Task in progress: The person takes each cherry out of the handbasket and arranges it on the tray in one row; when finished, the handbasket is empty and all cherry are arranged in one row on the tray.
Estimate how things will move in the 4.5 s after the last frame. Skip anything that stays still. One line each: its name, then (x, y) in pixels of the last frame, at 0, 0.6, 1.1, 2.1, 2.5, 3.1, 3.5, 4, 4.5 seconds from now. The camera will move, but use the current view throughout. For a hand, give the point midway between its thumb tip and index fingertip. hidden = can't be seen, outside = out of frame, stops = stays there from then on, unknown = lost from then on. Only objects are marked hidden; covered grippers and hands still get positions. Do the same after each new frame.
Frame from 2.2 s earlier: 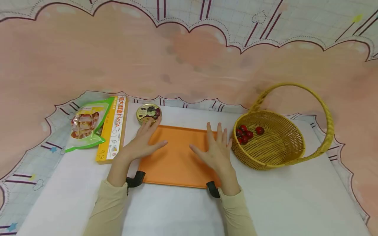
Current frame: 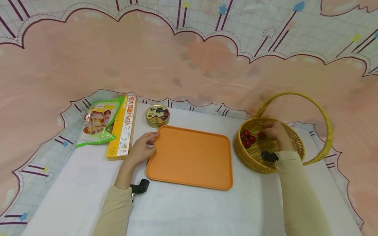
dark red cherry: (262, 136) (261, 136) (231, 135) (171, 134) (165, 139) (165, 137) stops

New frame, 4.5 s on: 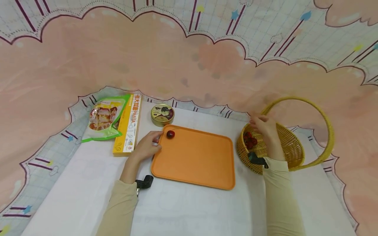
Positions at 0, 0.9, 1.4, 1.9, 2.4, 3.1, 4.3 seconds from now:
red cherry: (254, 141) (254, 140) (257, 131) (244, 120) (200, 128) (180, 136) (180, 137)
right hand: (246, 117) (248, 139) (251, 129) (238, 119) (196, 127) (175, 135) (240, 119)

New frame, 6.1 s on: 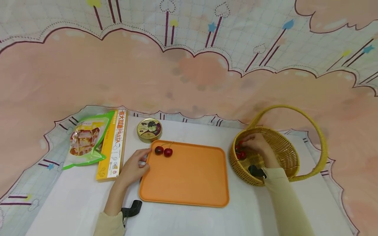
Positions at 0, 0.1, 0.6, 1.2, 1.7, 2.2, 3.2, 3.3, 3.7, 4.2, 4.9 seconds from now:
bright red cherry: (241, 144) (243, 144) (248, 139) (225, 140) (185, 151) (177, 154) stops
right hand: (237, 143) (239, 142) (245, 137) (221, 140) (181, 150) (173, 154) (250, 147) (251, 148) (244, 146) (234, 145) (232, 152)

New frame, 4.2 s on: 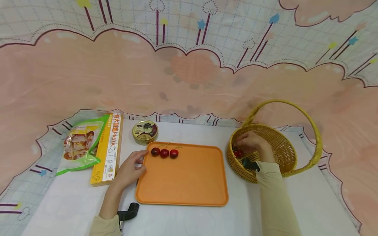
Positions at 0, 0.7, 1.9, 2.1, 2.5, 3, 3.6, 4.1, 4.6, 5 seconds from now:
dark red cherry: (235, 147) (236, 150) (195, 144) (188, 150) (183, 154) stops
red cherry: (240, 154) (240, 154) (240, 154) (240, 154) (240, 154) (240, 154) (240, 154) (240, 154) (240, 155) (246, 145)
right hand: (231, 143) (229, 150) (194, 142) (185, 147) (179, 152) (183, 149) (235, 132) (237, 146) (235, 152) (242, 143)

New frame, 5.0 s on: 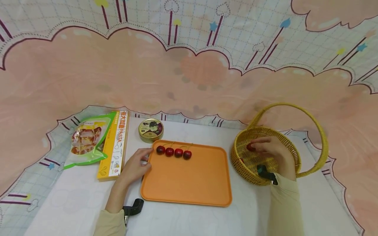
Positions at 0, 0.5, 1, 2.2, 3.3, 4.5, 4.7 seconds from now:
red cherry: (251, 147) (245, 144) (212, 144) (197, 156) stops
right hand: (247, 145) (244, 142) (209, 143) (195, 153) (213, 143) (245, 152) (242, 154)

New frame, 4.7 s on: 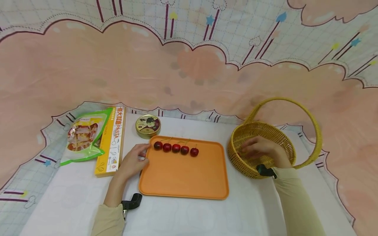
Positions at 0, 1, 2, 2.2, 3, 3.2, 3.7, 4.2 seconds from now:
dark red cherry: hidden (238, 145) (207, 148) (205, 152) (201, 152) stops
right hand: (239, 149) (233, 143) (203, 146) (199, 151) (195, 151) (196, 150) (198, 153) (197, 153)

